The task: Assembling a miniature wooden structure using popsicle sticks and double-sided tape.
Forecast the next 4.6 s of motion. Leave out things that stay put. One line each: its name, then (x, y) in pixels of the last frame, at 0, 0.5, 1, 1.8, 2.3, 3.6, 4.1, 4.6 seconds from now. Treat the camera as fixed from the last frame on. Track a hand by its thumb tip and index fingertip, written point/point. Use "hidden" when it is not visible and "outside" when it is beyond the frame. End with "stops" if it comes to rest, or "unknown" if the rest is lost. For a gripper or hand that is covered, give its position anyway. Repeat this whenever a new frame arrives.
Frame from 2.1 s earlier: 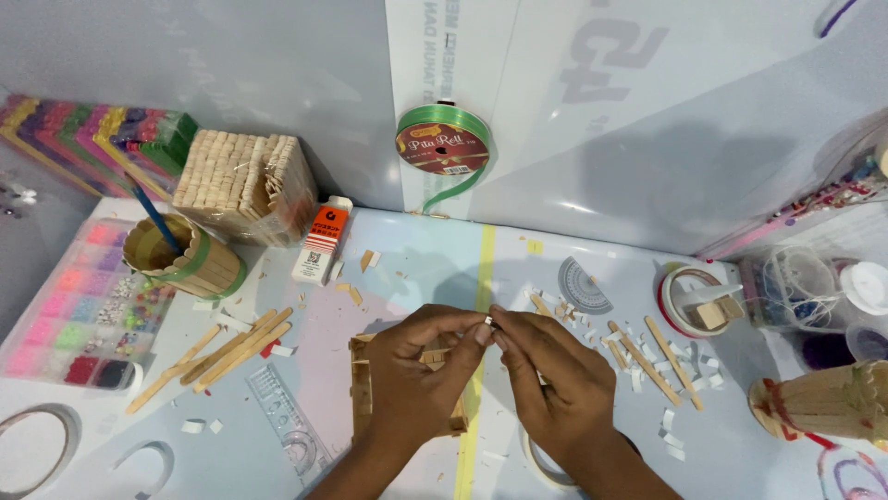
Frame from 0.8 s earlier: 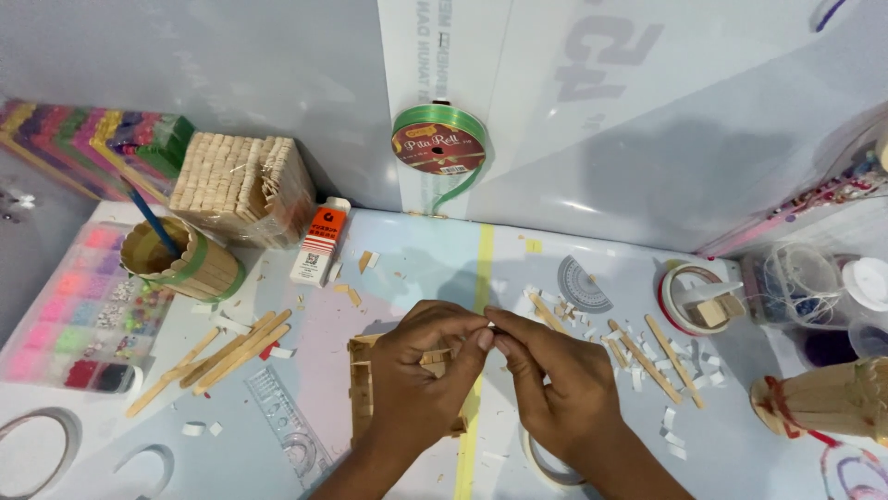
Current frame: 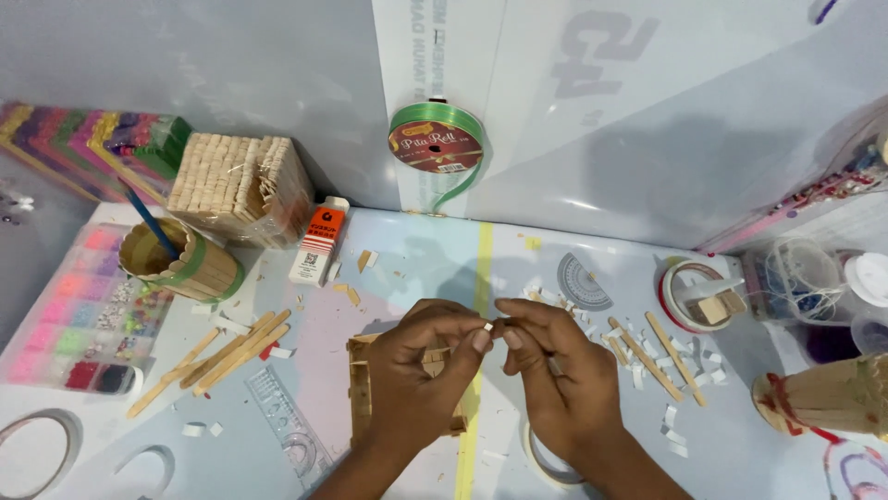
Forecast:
left hand: (484, 335)/(484, 327) (481, 332)/(478, 330) (479, 329)/(481, 326) (478, 328)/(483, 324) (478, 329)/(482, 323) (481, 326)/(485, 319) (482, 327)/(485, 310) (473, 321)/(476, 318)
right hand: (512, 340)/(504, 305) (508, 347)/(494, 327) (505, 347)/(491, 321) (503, 345)/(492, 319) (503, 346)/(494, 319) (506, 335)/(501, 315) (500, 340)/(505, 327) (507, 338)/(511, 323)

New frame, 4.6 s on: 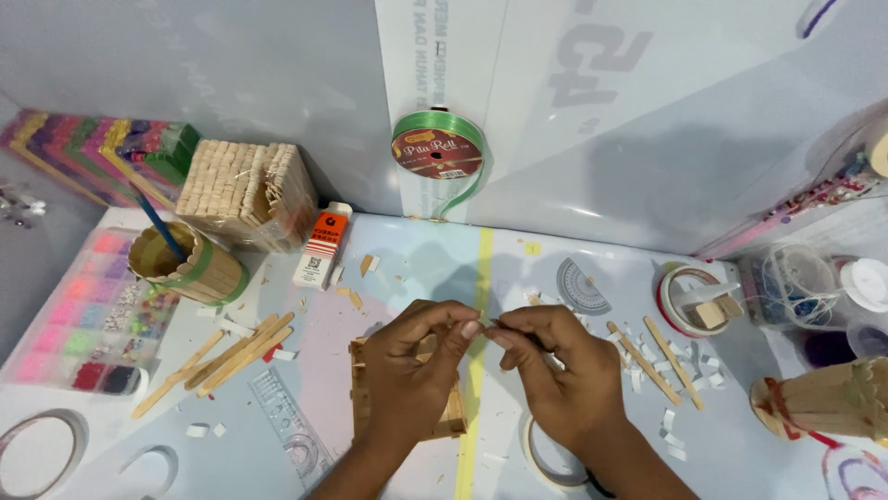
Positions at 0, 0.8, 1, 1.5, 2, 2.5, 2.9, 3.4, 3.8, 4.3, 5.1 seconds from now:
short wooden stick piece: (486, 326) (489, 320) (492, 325) (492, 327) (504, 324) (545, 302) (526, 330) (498, 315) (487, 321) (486, 331) (478, 324)
left hand: (473, 323)/(475, 319) (479, 324)/(482, 321) (487, 330)/(489, 326) (490, 334)/(490, 332) (490, 333)/(493, 333) (539, 428)/(536, 435) (497, 338)/(510, 336) (485, 331)/(482, 319) (481, 329)/(481, 312) (490, 338)/(494, 323) (480, 331)/(475, 319)
right hand: (505, 339)/(510, 325) (502, 323)/(488, 303) (500, 329)/(488, 318) (498, 332)/(488, 322) (520, 315)/(512, 305) (559, 298)/(547, 293) (536, 323)/(527, 322) (517, 319)/(506, 311) (503, 326)/(498, 328) (491, 338)/(479, 333) (491, 335)/(487, 338)

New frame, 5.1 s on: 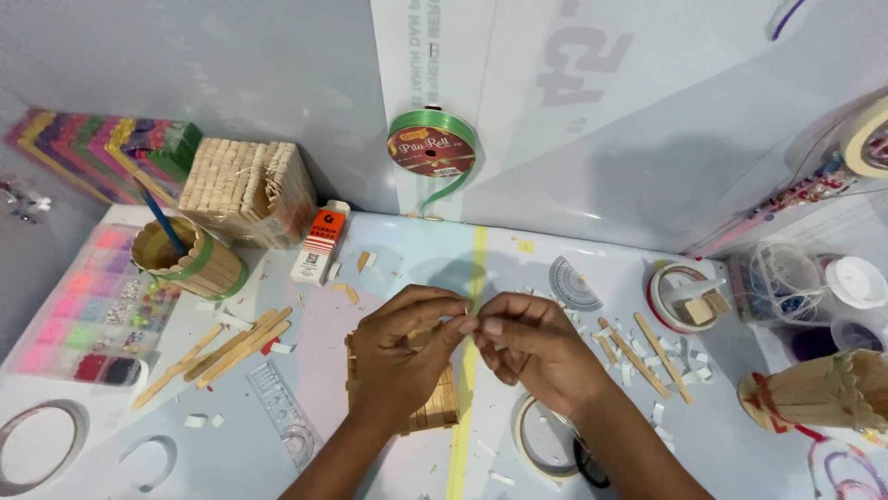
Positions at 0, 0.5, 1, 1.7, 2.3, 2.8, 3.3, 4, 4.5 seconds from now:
short wooden stick piece: (472, 317) (481, 311) (479, 308) (453, 320) (381, 329) (377, 328) stops
left hand: (472, 322)/(468, 310) (476, 316)/(476, 309) (476, 316)/(471, 300) (359, 335)/(381, 305) (371, 334)/(392, 300) (381, 343)/(397, 312) stops
right hand: (484, 328)/(480, 330) (491, 315)/(488, 317) (497, 314)/(494, 315) (468, 322)/(462, 319) (399, 328)/(399, 330) (400, 331)/(400, 335) stops

